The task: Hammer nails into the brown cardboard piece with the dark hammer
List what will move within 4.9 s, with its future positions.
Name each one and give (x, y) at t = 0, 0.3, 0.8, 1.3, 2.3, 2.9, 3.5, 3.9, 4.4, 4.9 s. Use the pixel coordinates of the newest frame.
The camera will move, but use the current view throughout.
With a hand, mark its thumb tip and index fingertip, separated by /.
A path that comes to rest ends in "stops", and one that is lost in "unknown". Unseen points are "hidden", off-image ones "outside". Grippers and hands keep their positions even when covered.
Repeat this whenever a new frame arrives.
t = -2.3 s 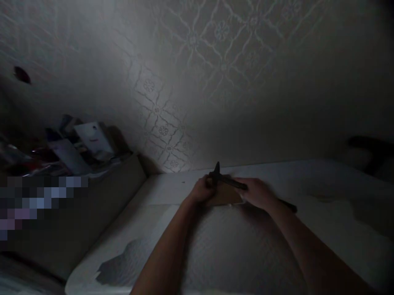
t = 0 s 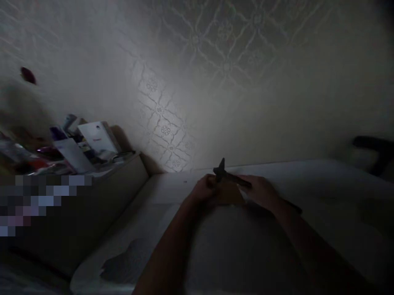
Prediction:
dark hammer: (243, 183) (250, 180) (255, 181) (258, 182) (257, 182) (257, 182) (257, 182) (258, 183) (251, 178) (247, 180)
small metal nail: (186, 181) (188, 180) (191, 179) (194, 177) hidden hidden hidden hidden hidden (220, 185)
left hand: (217, 189)/(216, 179) (188, 178)/(187, 174) (183, 182)/(185, 182) (196, 177)/(196, 178) (218, 188)/(219, 188) (218, 188)/(219, 188) unknown
right hand: (241, 187)/(232, 178) (248, 184)/(243, 176) (254, 184)/(251, 181) (257, 185)/(259, 186) (258, 185)/(260, 186) (257, 185)/(259, 186) (257, 185)/(259, 186) (257, 186)/(260, 187) (250, 182)/(249, 175) (243, 183)/(239, 177)

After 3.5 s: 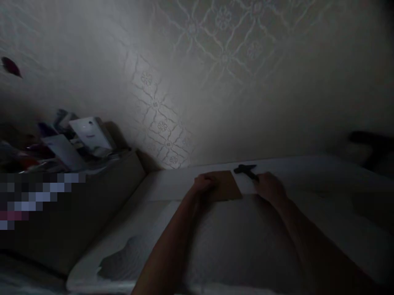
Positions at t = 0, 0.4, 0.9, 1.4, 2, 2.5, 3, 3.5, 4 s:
dark hammer: (255, 178) (256, 178) (249, 173) (245, 176) (242, 178) stops
right hand: (255, 180)/(257, 182) (255, 182)/(258, 183) (248, 177)/(247, 170) (242, 178)/(237, 173) (239, 181)/(234, 176) stops

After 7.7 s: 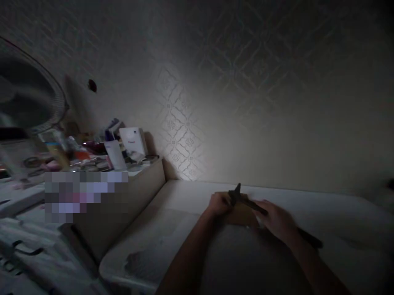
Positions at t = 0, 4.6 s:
left hand: (231, 209)/(231, 208) (319, 249)/(286, 211)

